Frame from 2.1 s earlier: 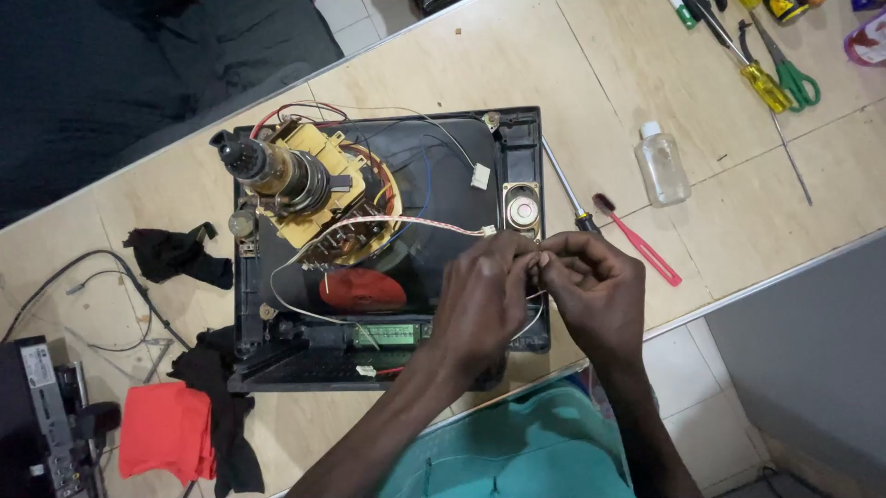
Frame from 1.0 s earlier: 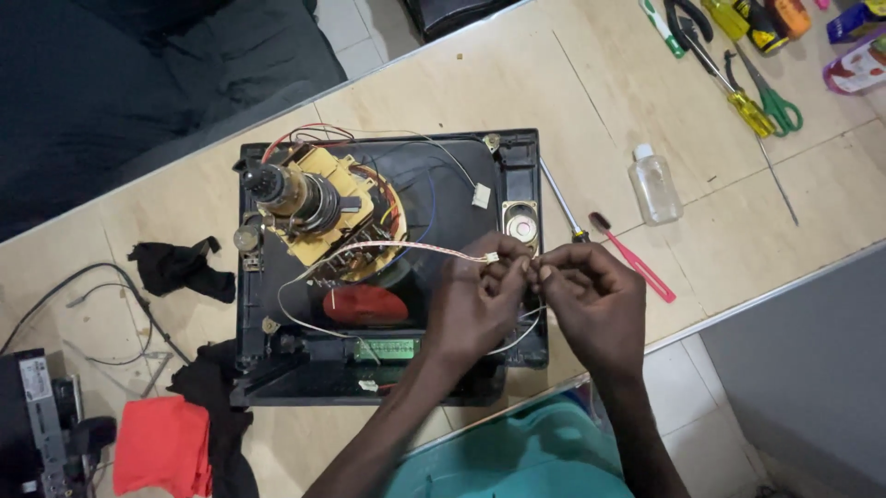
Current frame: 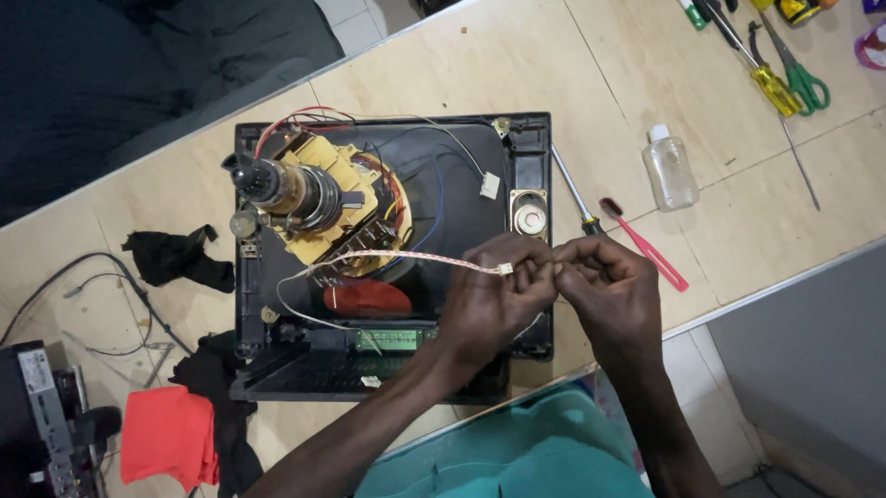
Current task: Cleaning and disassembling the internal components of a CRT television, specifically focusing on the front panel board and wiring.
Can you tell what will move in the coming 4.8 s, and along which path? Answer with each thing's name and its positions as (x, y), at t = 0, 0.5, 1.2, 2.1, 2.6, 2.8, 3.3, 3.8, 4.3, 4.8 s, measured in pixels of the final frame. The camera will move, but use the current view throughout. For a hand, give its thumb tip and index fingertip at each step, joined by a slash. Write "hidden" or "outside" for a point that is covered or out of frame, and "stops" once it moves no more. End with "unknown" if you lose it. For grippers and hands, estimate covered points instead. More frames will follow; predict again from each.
left hand: (549, 269)/(551, 275) (543, 256)/(550, 257) (552, 266)/(553, 262) (544, 255)/(543, 253) (533, 245)/(535, 245) (533, 252)/(534, 248) (546, 258)/(548, 258) (556, 275)/(553, 278) (552, 273)/(551, 278) (550, 253)/(551, 253)
right hand: (559, 268)/(557, 260) (553, 256)/(550, 246) (554, 269)/(554, 261) (541, 266)/(538, 249) (542, 254)/(544, 243) (536, 255)/(541, 245) (554, 264)/(552, 255) (562, 270)/(560, 264) (561, 275)/(554, 268) (604, 259)/(597, 279)

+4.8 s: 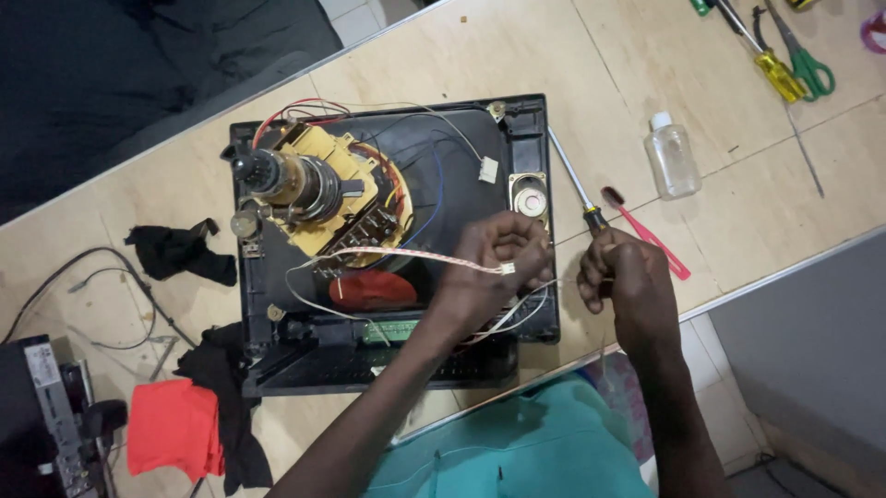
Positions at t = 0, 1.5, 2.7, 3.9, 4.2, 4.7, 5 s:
left hand: (551, 245)/(552, 245) (569, 264)/(572, 259) (565, 260)/(564, 253) (563, 247)/(562, 249) (548, 246)/(549, 246) (538, 236)/(544, 217) (536, 244)/(542, 243)
right hand: (605, 250)/(598, 270) (565, 256)/(557, 247) (561, 254)/(561, 250) (575, 252)/(576, 228) (561, 258)/(561, 241) (553, 245)/(548, 242) (550, 247)/(543, 239)

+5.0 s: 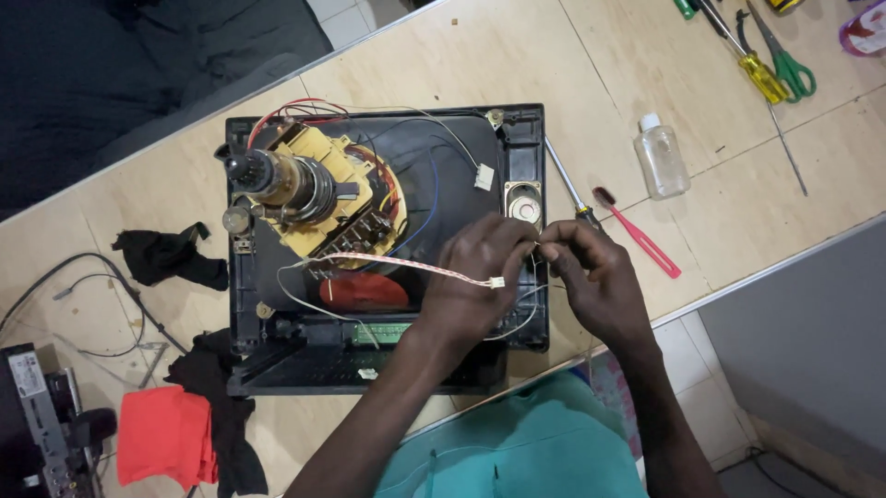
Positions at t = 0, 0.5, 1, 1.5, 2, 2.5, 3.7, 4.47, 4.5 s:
thin white speaker wire: (532, 304) (536, 304) (536, 297) (549, 279) (551, 284) (545, 292) (540, 295) (538, 302) (538, 302)
left hand: (530, 244)/(536, 242) (528, 244)/(534, 245) (536, 239)/(540, 243) (562, 238)/(570, 240) (562, 246)/(567, 245) (558, 248)/(562, 255) (540, 240)/(539, 241) stops
right hand: (544, 246)/(537, 238) (549, 241)/(541, 237) (565, 233)/(571, 225) (567, 248)/(565, 242) (567, 247)/(571, 248) (563, 254)/(565, 254) (544, 236)/(546, 225) (553, 242)/(558, 231) (555, 241)/(561, 228)

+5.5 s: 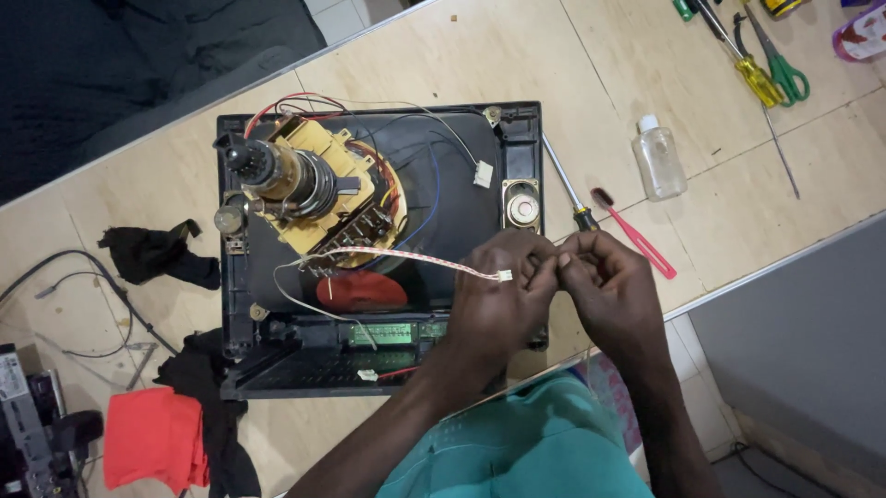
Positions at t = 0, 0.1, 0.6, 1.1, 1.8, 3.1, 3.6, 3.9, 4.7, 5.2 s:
thin white speaker wire: (554, 277) (551, 276) (554, 280) (531, 308) (534, 300) (525, 303) (523, 299) (533, 299) stops
left hand: (556, 258)/(556, 260) (553, 259)/(556, 261) (557, 258)/(560, 262) (561, 265)/(556, 266) (542, 234)/(541, 233) (534, 249)/(526, 247) (504, 244)/(512, 239) (498, 245)/(513, 236) (516, 248)/(525, 248) (518, 241)/(522, 240)
right hand: (568, 255)/(558, 256) (563, 256)/(551, 257) (562, 256)/(558, 251) (559, 257)/(551, 259) (551, 261)/(551, 223) (543, 256)/(546, 243) (545, 264)/(539, 249) (541, 256)/(545, 243) (545, 260)/(550, 249) (551, 253)/(544, 246)

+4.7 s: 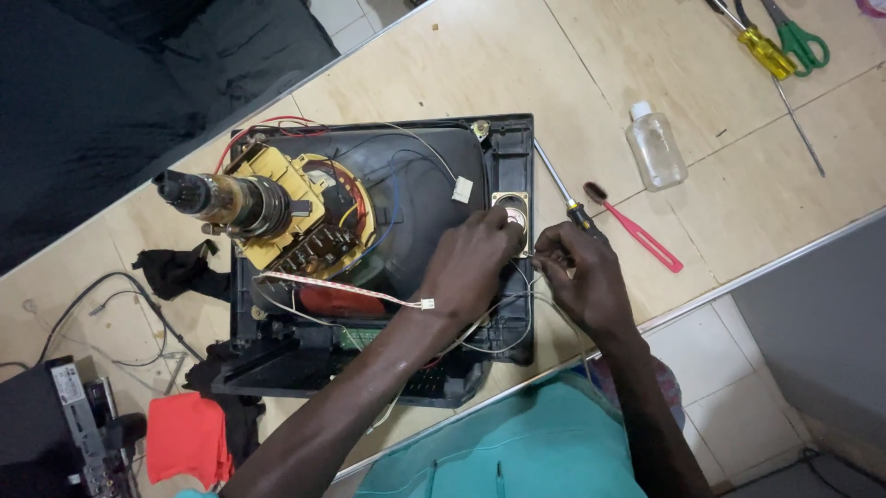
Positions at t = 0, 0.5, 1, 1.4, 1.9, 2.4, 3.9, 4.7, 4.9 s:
left hand: (503, 250)/(512, 249) (506, 243)/(510, 242) (499, 251)/(511, 252) (496, 249)/(512, 244) (509, 241)/(510, 243) (532, 240)/(512, 253) (515, 257)/(514, 243) (502, 256)/(516, 245) (516, 247)/(525, 231)

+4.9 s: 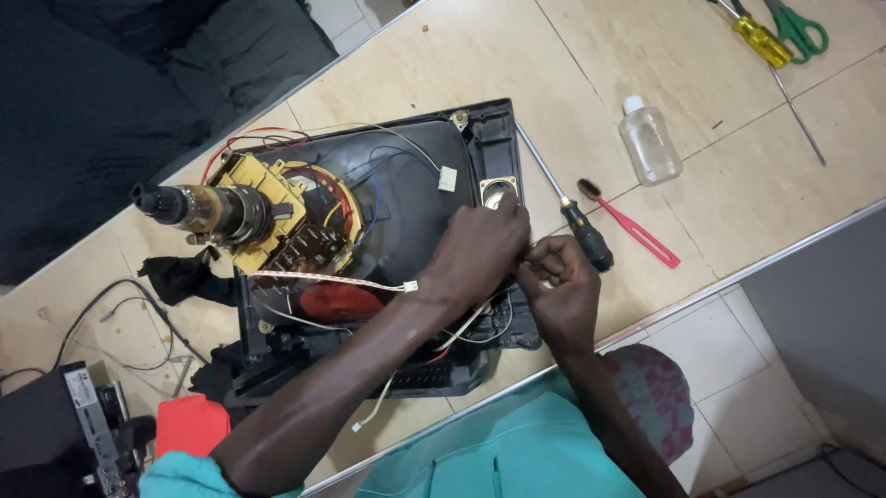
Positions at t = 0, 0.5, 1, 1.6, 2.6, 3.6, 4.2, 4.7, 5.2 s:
thin white speaker wire: (507, 302) (507, 304) (510, 300) (506, 311) (435, 363) (446, 350) (442, 350) (445, 352) (438, 351)
opened black CRT television: (377, 252) (380, 254) (380, 254) (380, 254) (384, 264) (373, 270) stops
left hand: (508, 246)/(516, 229) (500, 242)/(496, 264) (501, 248)/(499, 265) (513, 267)/(516, 285) (508, 301)/(505, 287) (502, 317)/(496, 287) (507, 315)/(496, 285) (521, 318)/(506, 295) (503, 292)/(497, 299)
right hand: (520, 264)/(534, 256) (511, 265)/(537, 256) (515, 262)/(536, 254) (517, 274)/(536, 269) (519, 278)/(522, 268) (516, 286)/(522, 277) (510, 289)/(518, 281) (513, 289)/(520, 280) (507, 284)/(515, 273)

